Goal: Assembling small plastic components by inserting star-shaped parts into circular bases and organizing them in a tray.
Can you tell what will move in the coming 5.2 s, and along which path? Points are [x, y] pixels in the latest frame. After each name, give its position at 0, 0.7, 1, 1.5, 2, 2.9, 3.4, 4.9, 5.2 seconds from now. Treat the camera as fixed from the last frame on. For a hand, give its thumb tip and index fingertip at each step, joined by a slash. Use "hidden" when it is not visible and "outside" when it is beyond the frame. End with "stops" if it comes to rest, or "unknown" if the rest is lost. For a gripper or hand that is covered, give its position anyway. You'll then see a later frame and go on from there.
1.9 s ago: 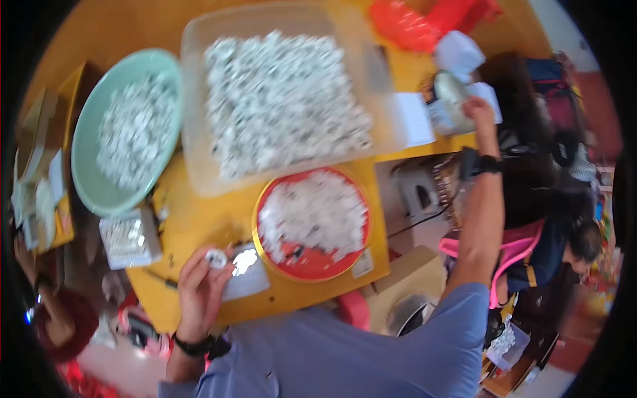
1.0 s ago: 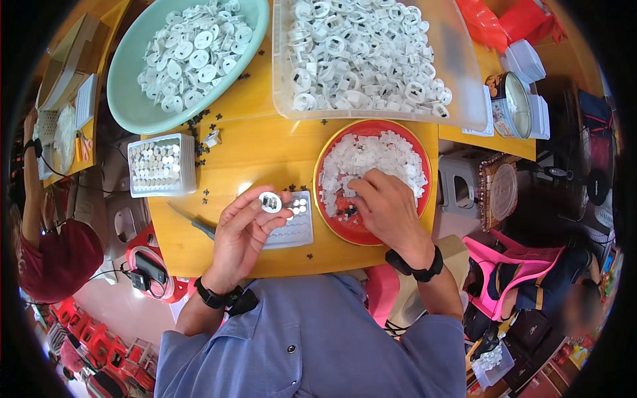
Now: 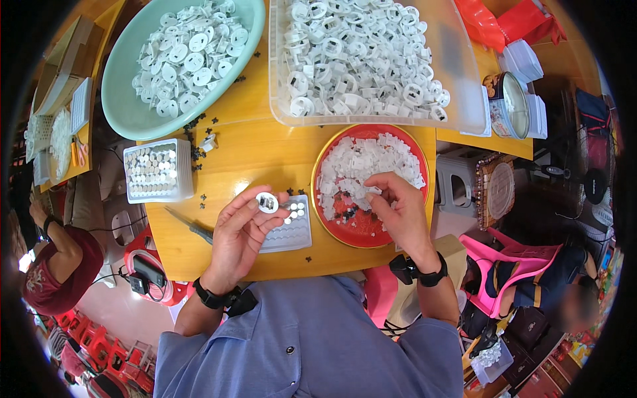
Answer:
white circular plastic base: [269, 203] [270, 203] [274, 203] [282, 207] [281, 211] [294, 212] [294, 236] [281, 266] [284, 260]
small white plastic cover: [372, 191] [366, 191] [369, 190] [372, 197] [358, 204] [308, 217] [296, 238] hidden hidden
right hand: [374, 197]/[368, 186] [371, 195]/[366, 187] [372, 197]/[366, 187] [375, 202]/[378, 198] [359, 209]/[357, 195] [315, 224]/[311, 216] [304, 238]/[305, 233] [287, 266]/[289, 260] [290, 261]/[290, 250]

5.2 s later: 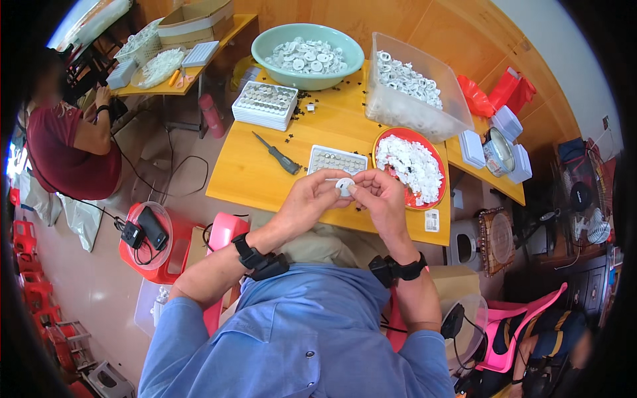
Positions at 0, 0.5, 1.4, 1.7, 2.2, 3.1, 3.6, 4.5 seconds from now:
white circular plastic base: [345, 187] [343, 186] [347, 183] [331, 174] [320, 157] hidden hidden hidden
left hand: [341, 189]/[349, 177] [336, 188]/[345, 178] [338, 185]/[345, 175] [325, 176]/[336, 164] [315, 154]/[323, 148] [283, 144]/[293, 142] [278, 147]/[282, 140] [274, 163]/[277, 156]
right hand: [352, 185]/[352, 182] [349, 190]/[351, 185] [349, 189]/[353, 185] [338, 178]/[339, 171] [329, 155]/[327, 150] [387, 129]/[386, 123] [421, 145]/[423, 140] [411, 102]/[422, 99]

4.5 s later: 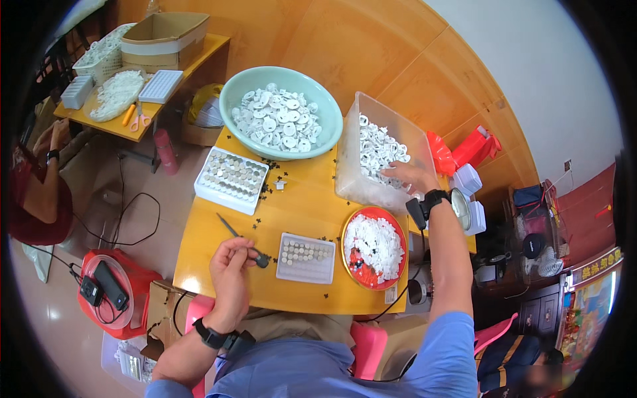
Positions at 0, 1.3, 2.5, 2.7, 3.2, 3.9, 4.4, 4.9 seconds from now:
handful of white circular bases: hidden [381, 179] [378, 151] [324, 182] [295, 206] [301, 210] stops
right hand: [383, 173]/[392, 164] [374, 183]/[376, 170] [375, 164]/[373, 156] [330, 201]/[321, 192] [307, 222]/[299, 218] [363, 175]/[358, 145] [366, 187]/[356, 164] [363, 187]/[353, 166]

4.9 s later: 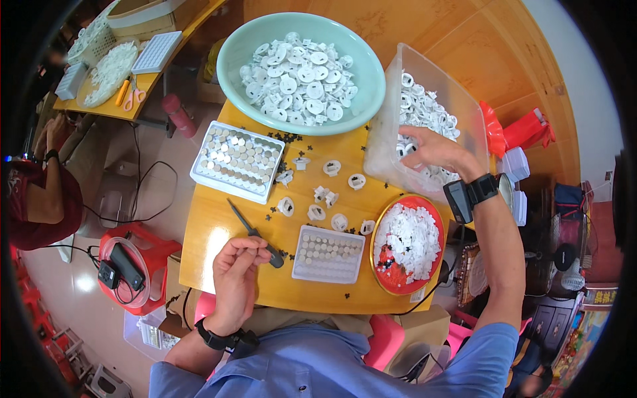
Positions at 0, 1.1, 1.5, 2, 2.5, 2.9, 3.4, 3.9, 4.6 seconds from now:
handful of white circular bases: [407, 148] [355, 202] [327, 193] [324, 186] stops
white circular plastic base: hidden hidden hidden hidden hidden [447, 134] [347, 189] [340, 249] [324, 268]
right hand: [404, 168]/[393, 138] [362, 219]/[341, 196] [352, 204]/[329, 181] [438, 140]/[435, 123] [417, 170]/[405, 157] [437, 147]/[437, 144] [345, 192]/[343, 188] [339, 260]/[337, 237] [336, 276]/[343, 262]

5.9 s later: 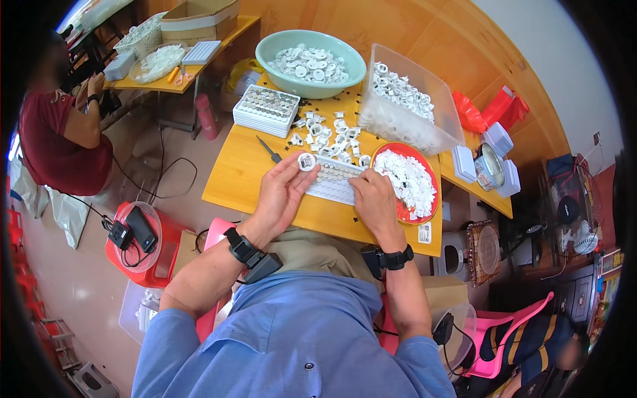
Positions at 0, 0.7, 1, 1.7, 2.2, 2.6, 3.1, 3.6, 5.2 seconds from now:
white circular plastic base: [307, 161] [337, 190] [335, 190] [332, 189] [336, 192] [323, 176] [316, 168] [327, 180] [328, 190]
left hand: [294, 162]/[304, 153] [328, 187]/[339, 182] [325, 186]/[336, 183] [321, 186]/[333, 181] [326, 190]/[335, 182] [311, 174]/[323, 169] [303, 166]/[315, 161] [315, 177]/[328, 171] [320, 187]/[329, 182]
right hand: [358, 185]/[354, 183] [355, 189]/[353, 187] [351, 191]/[351, 189] [345, 191]/[348, 189] [343, 195]/[344, 193] [363, 183]/[360, 172] [354, 192]/[346, 183] [347, 192]/[345, 191] [339, 192]/[338, 190]

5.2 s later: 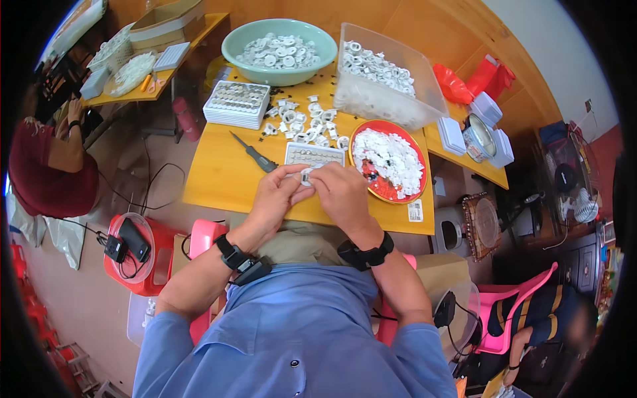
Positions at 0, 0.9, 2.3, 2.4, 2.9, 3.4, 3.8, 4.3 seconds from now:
right hand: [319, 177]/[318, 176] [350, 158]/[350, 158] [320, 177]/[320, 172] [321, 177]/[320, 172] [317, 177]/[319, 169] [314, 178]/[316, 176] [321, 175]/[321, 172] [318, 177]/[320, 172]

